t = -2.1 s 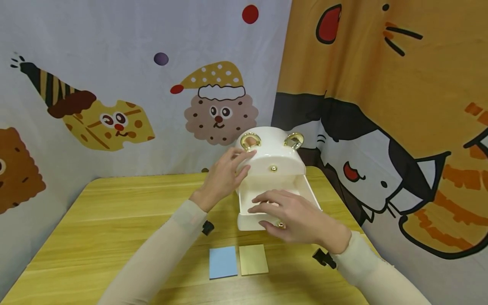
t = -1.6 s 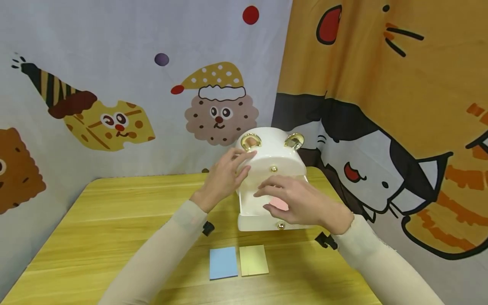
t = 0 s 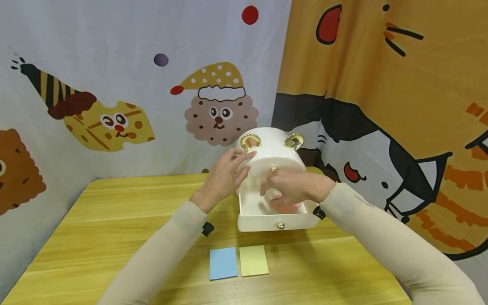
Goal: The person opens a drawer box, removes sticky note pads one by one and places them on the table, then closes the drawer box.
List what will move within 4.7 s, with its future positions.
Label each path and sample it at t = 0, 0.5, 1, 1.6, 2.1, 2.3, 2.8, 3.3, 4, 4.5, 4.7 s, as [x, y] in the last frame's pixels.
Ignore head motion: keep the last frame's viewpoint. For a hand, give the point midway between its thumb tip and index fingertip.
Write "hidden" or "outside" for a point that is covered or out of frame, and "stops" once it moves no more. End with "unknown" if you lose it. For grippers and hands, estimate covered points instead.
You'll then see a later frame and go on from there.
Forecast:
pink sticky note pad: [284, 206] [285, 205] [284, 205] [284, 205] [280, 205] [277, 205] [275, 205] [272, 205] [268, 203] stops

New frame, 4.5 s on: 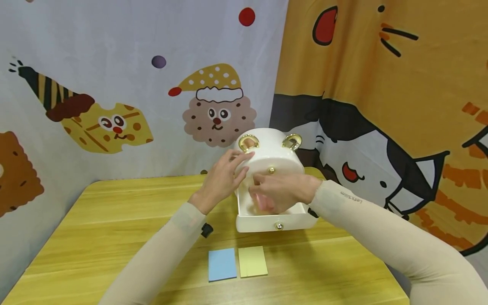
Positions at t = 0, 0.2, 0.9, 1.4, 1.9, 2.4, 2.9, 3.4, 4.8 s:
pink sticky note pad: [265, 202] [265, 200] [267, 194] [269, 194] [271, 197] [274, 202] [273, 209] [270, 218] [259, 238]
right hand: [261, 206] [261, 204] [264, 198] [264, 199] [267, 200] [269, 208] [268, 217] [265, 226] [257, 246]

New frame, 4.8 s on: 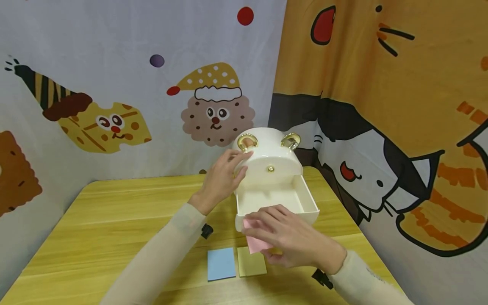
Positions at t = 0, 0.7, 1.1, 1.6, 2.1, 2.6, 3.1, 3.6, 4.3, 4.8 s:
pink sticky note pad: [258, 236] [250, 251] [252, 254] [256, 256] [265, 255] [272, 255] [275, 256] [278, 256] stops
right hand: [256, 244] [247, 261] [248, 262] [253, 265] [263, 262] [269, 262] [272, 263] stops

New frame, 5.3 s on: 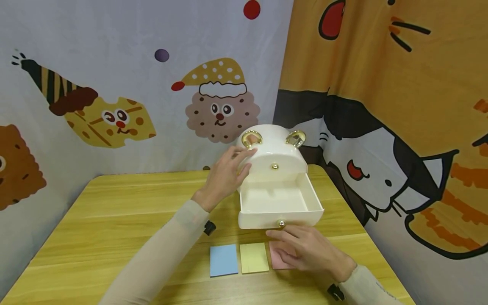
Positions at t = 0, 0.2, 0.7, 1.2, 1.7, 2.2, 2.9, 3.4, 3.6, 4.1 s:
wide white drawer with gold knob: [279, 204] [279, 204] [279, 204] [279, 204] [278, 202] [278, 201] [277, 197] [277, 194] stops
right hand: [272, 244] [275, 238] [279, 228] [280, 228] [279, 225] [281, 219] [280, 214] [279, 209] [278, 207] [275, 202]

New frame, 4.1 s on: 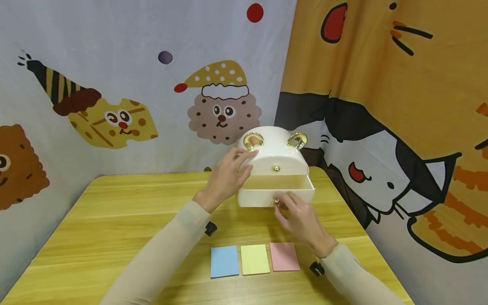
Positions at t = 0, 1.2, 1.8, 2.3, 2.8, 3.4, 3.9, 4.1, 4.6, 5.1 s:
right hand: [277, 204] [275, 193] [274, 189] [273, 187] [273, 190] [273, 199] [272, 201] [271, 201] stops

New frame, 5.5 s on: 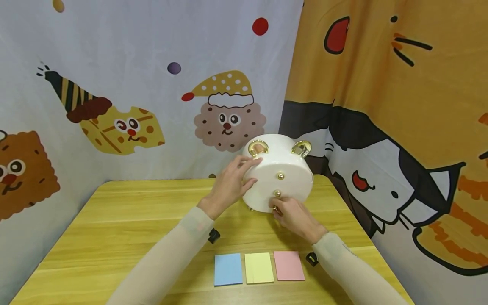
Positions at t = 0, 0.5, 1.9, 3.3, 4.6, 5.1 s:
rounded white drawer with gold knob: [274, 207] [275, 207] [276, 213] [278, 219] stops
right hand: [274, 212] [275, 212] [279, 227] [283, 242] [285, 248] [282, 241]

